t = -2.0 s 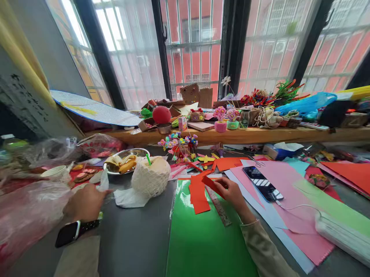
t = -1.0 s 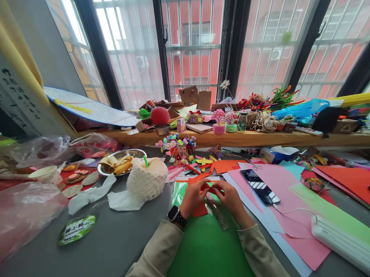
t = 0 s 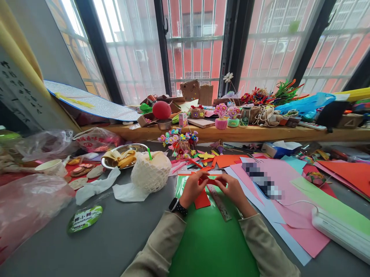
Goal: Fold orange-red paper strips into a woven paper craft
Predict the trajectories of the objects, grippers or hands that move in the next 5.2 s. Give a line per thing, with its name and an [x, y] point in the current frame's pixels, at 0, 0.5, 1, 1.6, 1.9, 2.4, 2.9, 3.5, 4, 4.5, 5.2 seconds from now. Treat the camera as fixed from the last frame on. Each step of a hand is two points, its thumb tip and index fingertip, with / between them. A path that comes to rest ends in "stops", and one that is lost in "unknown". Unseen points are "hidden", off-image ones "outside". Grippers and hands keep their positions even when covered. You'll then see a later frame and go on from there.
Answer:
folded orange-red paper strip: [212, 182] [211, 178] [208, 177] [214, 178] [212, 173] [213, 182] [214, 185] [210, 185] [205, 186] [206, 188] [210, 194]
left hand: [208, 180]/[210, 176] [204, 176]/[204, 171] [203, 177]/[204, 170] [212, 183]/[215, 174] [212, 180]/[211, 171] [212, 178]/[214, 172] [212, 180]/[213, 174] [207, 175]/[208, 172] [205, 174]/[205, 173] [209, 178]/[204, 173] [214, 183]/[211, 176]
right hand: [216, 181]/[215, 182] [221, 177]/[219, 178] [219, 176]/[217, 177] [219, 173]/[218, 175] [221, 170]/[218, 172] [218, 173]/[216, 173] [220, 175]/[216, 171] [215, 180]/[208, 171] [217, 184]/[205, 173] [218, 181]/[209, 173] [216, 178]/[215, 181]

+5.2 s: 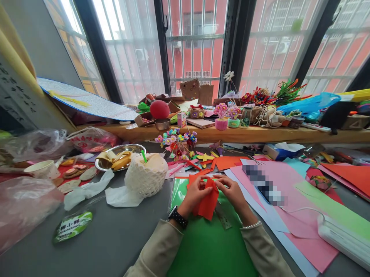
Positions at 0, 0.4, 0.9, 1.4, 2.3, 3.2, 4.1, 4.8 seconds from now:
folded orange-red paper strip: [208, 199] [209, 201] [208, 200] [209, 200] [207, 197] [217, 167] [206, 171] [212, 173]
left hand: [213, 188]/[210, 179] [214, 188]/[211, 180] [214, 187]/[210, 180] [213, 188]/[211, 180] [211, 186]/[207, 178] [210, 181]/[211, 185] [206, 180]/[206, 183] [209, 181]/[208, 188]
right hand: [216, 182]/[214, 186] [216, 183]/[214, 186] [216, 182]/[216, 187] [215, 183]/[217, 190] [215, 185]/[218, 193] [225, 176]/[227, 178] [214, 185]/[213, 181] [214, 188]/[212, 188]

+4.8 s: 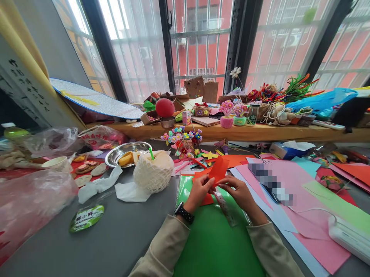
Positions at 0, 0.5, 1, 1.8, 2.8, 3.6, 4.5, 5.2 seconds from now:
folded orange-red paper strip: [218, 171] [219, 169] [219, 168] [216, 169] [211, 170] [211, 172] [221, 183] [217, 193]
left hand: [215, 178]/[214, 185] [219, 182]/[218, 186] [219, 183]/[215, 187] [219, 184]/[215, 190] [215, 180]/[215, 182] [218, 182]/[217, 184] [222, 190]/[223, 185] [217, 183]/[218, 183]
right hand: [220, 185]/[218, 186] [222, 181]/[222, 182] [222, 181]/[224, 175] [220, 180]/[220, 186] [216, 185]/[216, 191] [216, 186]/[216, 192] [224, 180]/[222, 177] [222, 180]/[220, 177]

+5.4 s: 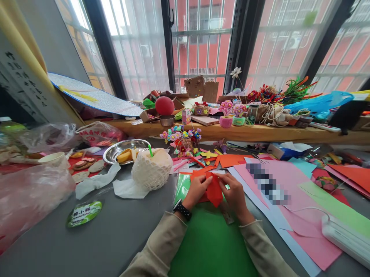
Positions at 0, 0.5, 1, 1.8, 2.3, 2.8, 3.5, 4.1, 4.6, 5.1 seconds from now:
folded orange-red paper strip: [214, 190] [213, 188] [217, 197] [215, 197] [213, 195] [214, 197] [213, 195] [215, 169] [212, 172] [209, 169]
left hand: [213, 177]/[214, 182] [212, 176]/[213, 181] [217, 184]/[219, 188] [217, 185]/[215, 191] [216, 183]/[215, 188] [219, 186]/[217, 192] [217, 184]/[217, 189] [216, 180]/[216, 182] [213, 177]/[213, 180] [211, 175]/[211, 176]
right hand: [220, 181]/[214, 174] [220, 183]/[211, 173] [220, 178]/[216, 180] [219, 178]/[218, 184] [219, 179]/[220, 187] [221, 179]/[222, 187] [219, 180]/[220, 186] [226, 174]/[226, 177] [216, 181]/[214, 185] [221, 180]/[217, 172]

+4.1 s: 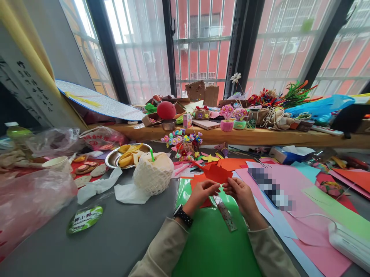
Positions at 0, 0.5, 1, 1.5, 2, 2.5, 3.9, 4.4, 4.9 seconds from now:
left hand: [218, 184]/[218, 187] [214, 182]/[215, 185] [213, 180]/[212, 181] [212, 180]/[211, 184] [216, 183]/[216, 187] [220, 189]/[216, 185] [218, 186]/[219, 185] [214, 183]/[215, 180] [215, 183]/[216, 181]
right hand: [228, 178]/[228, 182] [218, 186]/[216, 190] [223, 185]/[219, 177] [219, 188]/[216, 187] [220, 185]/[219, 186] [220, 184]/[221, 180] [221, 183]/[219, 188] [217, 187]/[216, 191] [216, 188]/[217, 194]

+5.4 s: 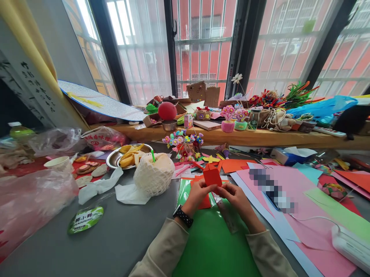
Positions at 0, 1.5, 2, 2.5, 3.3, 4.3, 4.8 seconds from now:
folded orange-red paper strip: [212, 178] [216, 183] [217, 184] [217, 184] [217, 187] [218, 187] [217, 191]
left hand: [217, 185]/[218, 185] [209, 177]/[209, 178] [211, 181]/[212, 178] [211, 181]/[214, 177] [213, 181]/[214, 182] [215, 184]/[214, 183] [215, 185]/[214, 187]
right hand: [220, 187]/[219, 193] [227, 182]/[226, 181] [227, 183]/[224, 177] [228, 184]/[224, 178] [226, 185]/[222, 182] [225, 184]/[222, 184] [223, 185]/[222, 185]

